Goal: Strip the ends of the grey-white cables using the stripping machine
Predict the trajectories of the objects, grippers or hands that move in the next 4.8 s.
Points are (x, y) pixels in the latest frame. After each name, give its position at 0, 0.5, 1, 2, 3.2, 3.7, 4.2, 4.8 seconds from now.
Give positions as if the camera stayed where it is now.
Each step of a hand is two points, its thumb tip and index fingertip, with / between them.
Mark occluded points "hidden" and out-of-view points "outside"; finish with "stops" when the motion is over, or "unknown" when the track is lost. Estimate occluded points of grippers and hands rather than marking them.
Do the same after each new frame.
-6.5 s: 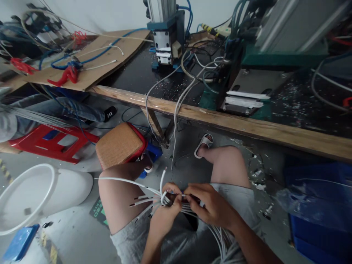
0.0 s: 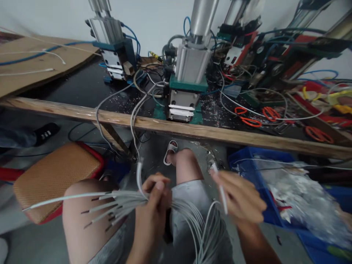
bundle of grey-white cables: (150, 199) (150, 187) (164, 182) (152, 191) (152, 193) (150, 194) (149, 195) (149, 192)
left hand: (164, 178)/(167, 185) (154, 177)/(157, 175) (170, 177)/(170, 170) (167, 182)/(167, 184) (165, 182)/(164, 188) (164, 182)/(163, 188) (160, 182)/(161, 187) (163, 182)/(162, 188)
right hand: (222, 183)/(214, 177) (204, 189)/(196, 185) (188, 180)/(188, 186) (170, 186)/(172, 198) (168, 186)/(167, 200) (166, 189)/(167, 201) (164, 185)/(162, 197) (167, 187)/(170, 198)

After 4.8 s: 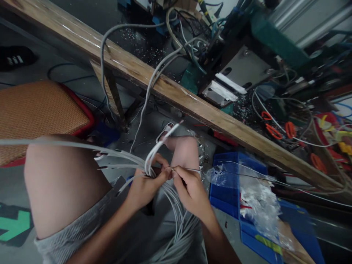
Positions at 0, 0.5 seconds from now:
right hand: (172, 173)/(173, 184) (171, 170)/(166, 180)

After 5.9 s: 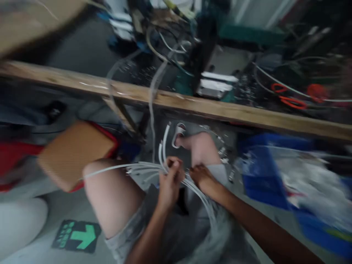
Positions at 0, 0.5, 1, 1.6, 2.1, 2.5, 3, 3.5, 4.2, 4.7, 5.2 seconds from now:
bundle of grey-white cables: (171, 173) (167, 172) (163, 170) (175, 168) (172, 171) (168, 174) (166, 174) (171, 176) (169, 173) stops

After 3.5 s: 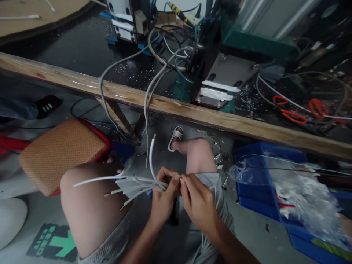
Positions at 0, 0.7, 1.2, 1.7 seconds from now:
right hand: (183, 180)/(177, 180) (180, 177)/(176, 183) (178, 176)/(173, 181) (189, 187)/(176, 187)

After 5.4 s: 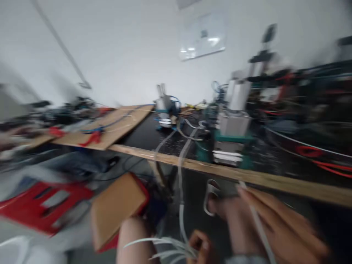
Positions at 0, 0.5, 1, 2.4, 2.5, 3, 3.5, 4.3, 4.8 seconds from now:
bundle of grey-white cables: hidden hidden (211, 231) (200, 242) (202, 245) (204, 248) stops
orange-handled scissors: (313, 155) (313, 155) (313, 155) outside outside outside outside outside outside

